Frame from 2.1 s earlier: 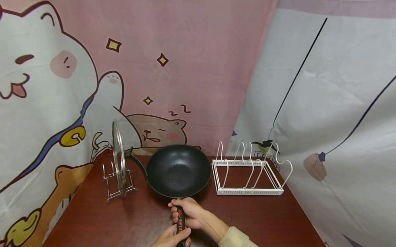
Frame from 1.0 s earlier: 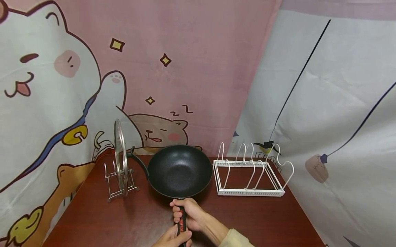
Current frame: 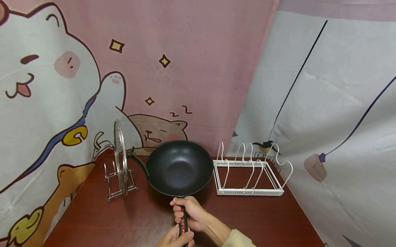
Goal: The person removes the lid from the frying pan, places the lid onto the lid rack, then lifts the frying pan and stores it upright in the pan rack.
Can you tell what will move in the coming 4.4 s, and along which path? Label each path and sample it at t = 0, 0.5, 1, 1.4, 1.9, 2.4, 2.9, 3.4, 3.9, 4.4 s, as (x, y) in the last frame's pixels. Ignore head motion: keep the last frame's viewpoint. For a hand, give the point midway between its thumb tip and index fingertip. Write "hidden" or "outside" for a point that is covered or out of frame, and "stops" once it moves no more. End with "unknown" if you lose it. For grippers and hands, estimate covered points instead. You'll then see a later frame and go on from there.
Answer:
black frying pan: (180, 171) (181, 169) (182, 167) (183, 166) (185, 162) (188, 159) (192, 156) (197, 153) (203, 150) (210, 148)
left hand: (197, 239) (197, 239) (198, 240) (200, 240) (202, 240) (205, 238) (209, 238) (214, 236) (219, 235) (225, 234)
right hand: (176, 203) (176, 202) (178, 202) (179, 202) (181, 200) (184, 199) (187, 196) (192, 193) (197, 191) (203, 188)

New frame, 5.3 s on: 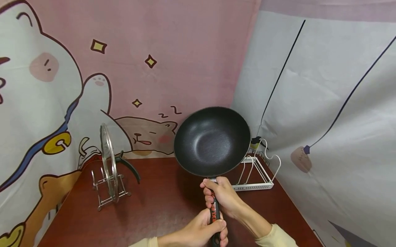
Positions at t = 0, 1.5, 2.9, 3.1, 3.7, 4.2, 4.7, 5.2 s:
black frying pan: (212, 143) (228, 136) (237, 133) (237, 133) (240, 130) stops
left hand: (228, 231) (241, 225) (248, 227) (249, 226) (253, 224) (252, 222) stops
right hand: (207, 185) (220, 180) (228, 180) (229, 180) (233, 178) (235, 176) stops

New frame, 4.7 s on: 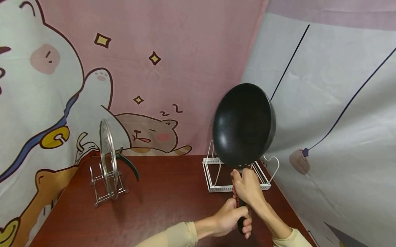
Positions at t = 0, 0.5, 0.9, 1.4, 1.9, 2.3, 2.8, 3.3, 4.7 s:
black frying pan: (244, 127) (244, 128) (243, 131) (240, 134) (238, 138) (238, 139) (236, 141) (235, 142) (231, 146)
left hand: (252, 219) (251, 219) (251, 219) (250, 221) (251, 223) (251, 223) (249, 224) (248, 225) (243, 226)
right hand: (237, 175) (237, 177) (237, 179) (236, 182) (237, 184) (237, 185) (236, 187) (235, 187) (232, 189)

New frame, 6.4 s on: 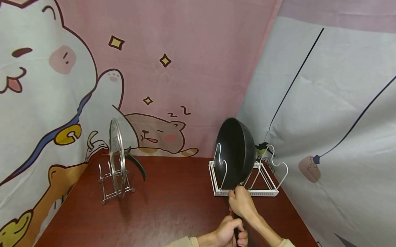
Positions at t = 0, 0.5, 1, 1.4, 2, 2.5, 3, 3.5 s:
left hand: (245, 234) (244, 234) (244, 235) (243, 237) (243, 237) (246, 235) (248, 233) (242, 226)

